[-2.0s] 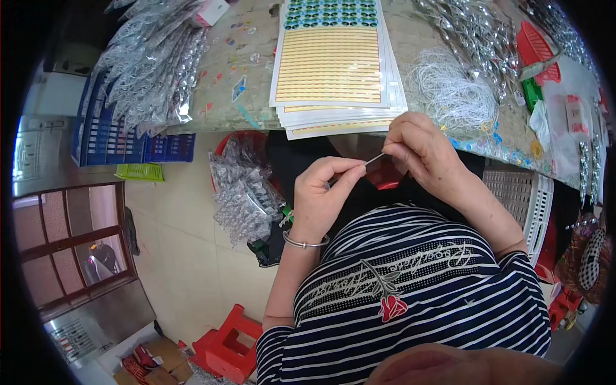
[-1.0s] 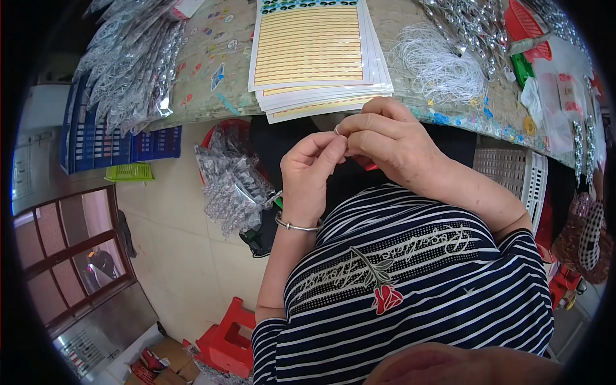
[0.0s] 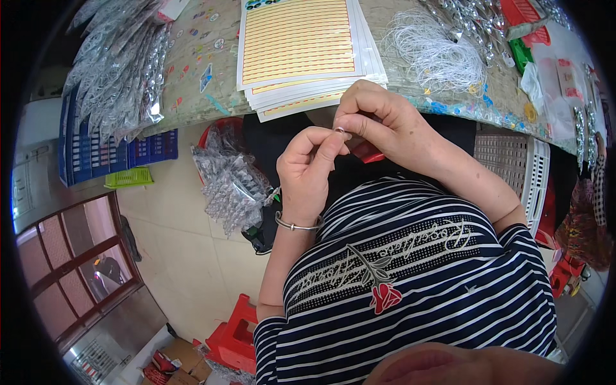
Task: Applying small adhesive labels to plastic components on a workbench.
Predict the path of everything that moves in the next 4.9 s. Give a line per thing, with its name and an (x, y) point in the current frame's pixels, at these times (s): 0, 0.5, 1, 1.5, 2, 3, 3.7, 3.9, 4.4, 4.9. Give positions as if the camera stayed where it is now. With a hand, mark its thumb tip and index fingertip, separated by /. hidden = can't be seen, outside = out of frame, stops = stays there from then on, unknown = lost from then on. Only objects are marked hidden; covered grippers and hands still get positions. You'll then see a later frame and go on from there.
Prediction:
silver spiral rod: (273, 195) (271, 196) (272, 192) (271, 192) (271, 190) (272, 189) (328, 156) (246, 123) (217, 53) (224, 42)
white string: (341, 130) (329, 127) (333, 126) (335, 126) (336, 131) (366, 121) (357, 117) hidden hidden hidden
thin red ribbon: hidden hidden hidden hidden hidden (443, 142) (424, 137) (436, 114) (425, 74) (410, 41)
left hand: (336, 136)/(342, 138) (330, 137)/(333, 134) (336, 139)/(335, 135) (337, 138)/(338, 135) (334, 139)/(336, 134) (344, 156)/(348, 150) (311, 181)/(315, 174) (248, 152)/(251, 141) (219, 77)/(210, 62) (224, 68)/(211, 55)
right hand: (344, 123)/(347, 126) (351, 122)/(344, 118) (349, 133)/(349, 124) (346, 129)/(351, 127) (345, 132)/(348, 130) (405, 44)/(402, 46) (387, 47)/(386, 54) (388, 14)/(384, 17) outside unknown

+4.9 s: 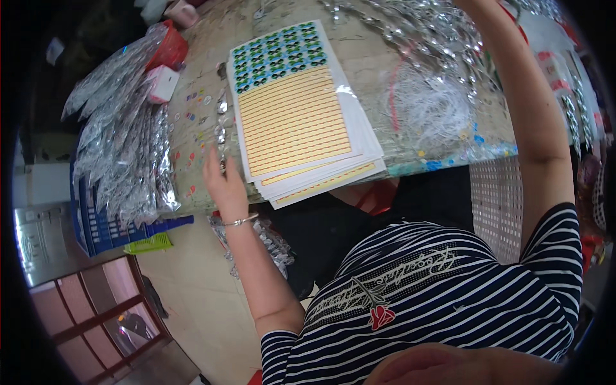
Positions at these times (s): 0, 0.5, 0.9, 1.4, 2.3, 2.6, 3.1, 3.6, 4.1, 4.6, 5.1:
silver spiral rod: (222, 133) (220, 154) stops
silver spiral rod: (372, 41) (367, 126) (332, 152) (326, 189) (337, 196) (303, 211) (336, 202) (326, 192) (336, 195) stops
white string: hidden hidden hidden hidden (364, 204) (358, 197) (356, 213) (362, 193) (346, 193) stops
left hand: (229, 159)/(214, 147) (262, 170)/(236, 145) (335, 190)/(329, 166) (328, 213)/(331, 201) (356, 213)/(354, 200) (326, 218)/(327, 214) (351, 217)/(352, 213) (325, 211)/(337, 201) (347, 218)/(336, 192) (348, 220)/(333, 192) (349, 222)/(335, 193)
right hand: outside (377, 28)/(372, 46) (382, 128)/(374, 121) (373, 124)/(374, 118) (371, 200)/(374, 200) (389, 175)/(389, 174) (364, 220)/(361, 213) (379, 182)/(370, 186) (362, 191)/(360, 190) (362, 189)/(364, 186) (363, 189)/(365, 186)

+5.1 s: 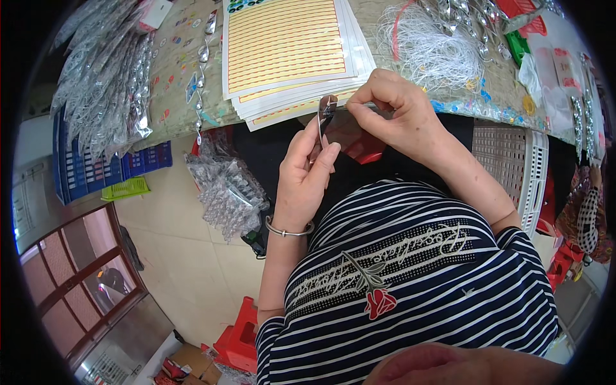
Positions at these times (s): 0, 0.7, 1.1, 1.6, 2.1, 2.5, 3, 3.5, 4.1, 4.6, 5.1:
silver spiral rod: (324, 117) (336, 130) (342, 142) (271, 215) (292, 178) (310, 167) (263, 219) stops
white string: (340, 107) (343, 111) (348, 123) (344, 134) (341, 143) (347, 138) (341, 131) (344, 131) (334, 138) (335, 133) (340, 139)
left hand: (335, 149)/(322, 115) (347, 158)/(335, 109) (344, 160)/(345, 118) (347, 151)/(349, 134) (293, 163)/(297, 157) (308, 154)/(312, 146) (330, 144)/(336, 138) (337, 147)/(344, 139) (341, 149)/(345, 143) (327, 145)/(331, 139) (335, 148)/(339, 143)
right hand: (356, 109)/(359, 106) (354, 119)/(357, 114) (355, 114)/(354, 108) (341, 136)/(341, 137) (395, 121)/(396, 118) (393, 111)/(394, 113) (355, 121)/(353, 119) (354, 121)/(347, 121) (346, 137)/(343, 134) (358, 113)/(344, 115) (353, 136)/(347, 130)

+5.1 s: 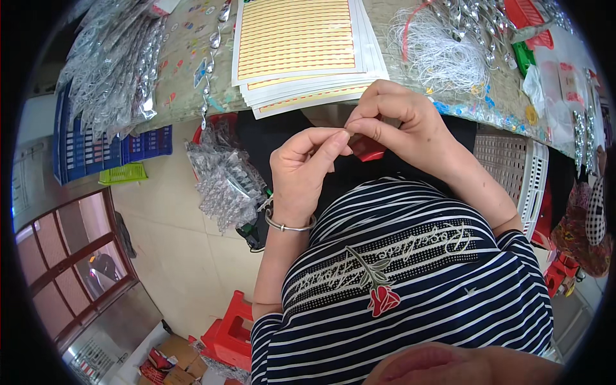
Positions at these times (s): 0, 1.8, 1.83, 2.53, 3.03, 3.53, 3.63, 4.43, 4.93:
silver spiral rod: (266, 203) (269, 199) (269, 199) (269, 197) (271, 196) (266, 195) (265, 195) (264, 191) (300, 164)
white string: (346, 130) (338, 125) (338, 126) (331, 125) (335, 123) (332, 125) (332, 124) (353, 122) (332, 117)
left hand: (341, 139)/(345, 134) (337, 133)/(339, 135) (337, 133)/(340, 135) (335, 136)/(336, 134) (335, 135)/(335, 129) (331, 136)/(333, 132) (331, 136)/(333, 131) (336, 157)/(339, 150) (301, 172)/(307, 165)
right hand: (359, 128)/(354, 121) (344, 118)/(347, 122) (344, 118)/(345, 121) (351, 130)/(347, 123) (348, 129)/(348, 125) (346, 127)/(346, 128) (345, 128)/(345, 128) (396, 44)/(396, 51) (389, 45)/(385, 52)

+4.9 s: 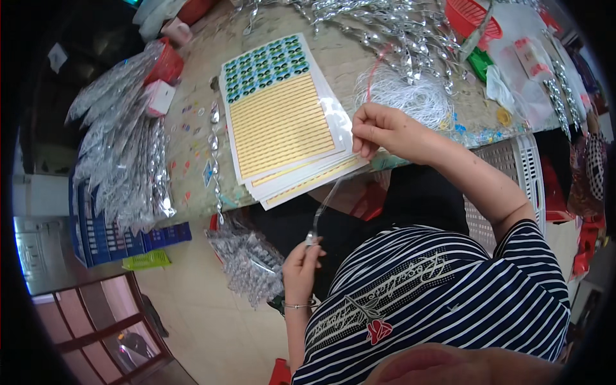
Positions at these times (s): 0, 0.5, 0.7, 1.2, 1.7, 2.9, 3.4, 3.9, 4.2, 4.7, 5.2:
silver spiral rod: (311, 240) (193, 171) (196, 153) (209, 176) stops
silver spiral rod: hidden (357, 33) (364, 39) (355, 58) (329, 119) (237, 235) (287, 209) (327, 213) stops
white string: hidden hidden hidden hidden hidden hidden hidden hidden hidden (364, 98) (348, 98)
thin red ribbon: (372, 72) (372, 72) (372, 72) (371, 37) hidden (362, 231) hidden hidden hidden hidden hidden
left hand: (314, 247)/(317, 239) (204, 193)/(202, 187) (205, 175)/(198, 165) (207, 165)/(191, 152) (256, 150)/(232, 122) (222, 229)/(239, 218) (293, 220)/(296, 211) (329, 226)/(329, 212) stops
right hand: (355, 124)/(354, 130) (375, 43)/(373, 40) (383, 47)/(383, 42) outside (325, 89)/(324, 104) (362, 223)/(358, 221) (479, 201)/(476, 184) (391, 142)/(387, 134) (357, 116)/(359, 110) (370, 92)/(370, 95) (363, 15)/(367, 26)

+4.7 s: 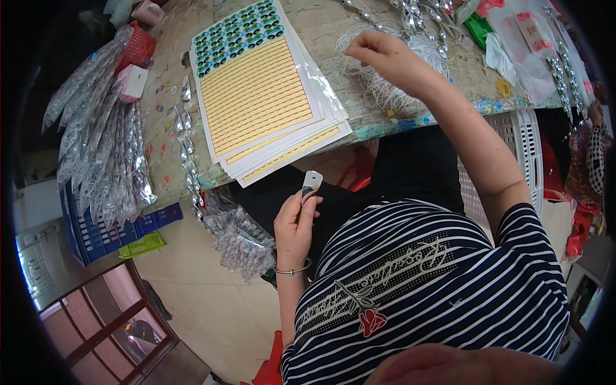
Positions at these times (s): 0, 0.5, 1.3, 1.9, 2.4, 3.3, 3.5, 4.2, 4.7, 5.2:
silver spiral rod: (310, 187) (308, 190) (320, 191) (320, 192) (326, 188) (312, 189) (299, 185) (287, 170) (284, 174) (285, 175)
white string: (345, 60) (326, 61) (296, 63) (272, 68) (272, 70) (273, 73) (277, 86) (300, 140) (291, 166) (291, 170)
left hand: (311, 201)/(313, 188) (313, 203)/(313, 190) (320, 205)/(320, 194) (319, 208)/(319, 198) (323, 205)/(324, 195) (311, 207)/(313, 194) (304, 204)/(300, 184) (292, 192)/(285, 168) (293, 194)/(278, 163) (295, 196)/(278, 168)
right hand: (352, 53)/(352, 56) outside (302, 54)/(296, 49) (278, 65)/(275, 59) (255, 78)/(255, 72) (258, 40)/(262, 44) (279, 48)/(277, 46) (313, 124)/(304, 125) (310, 173)/(311, 168) (313, 179)/(315, 174)

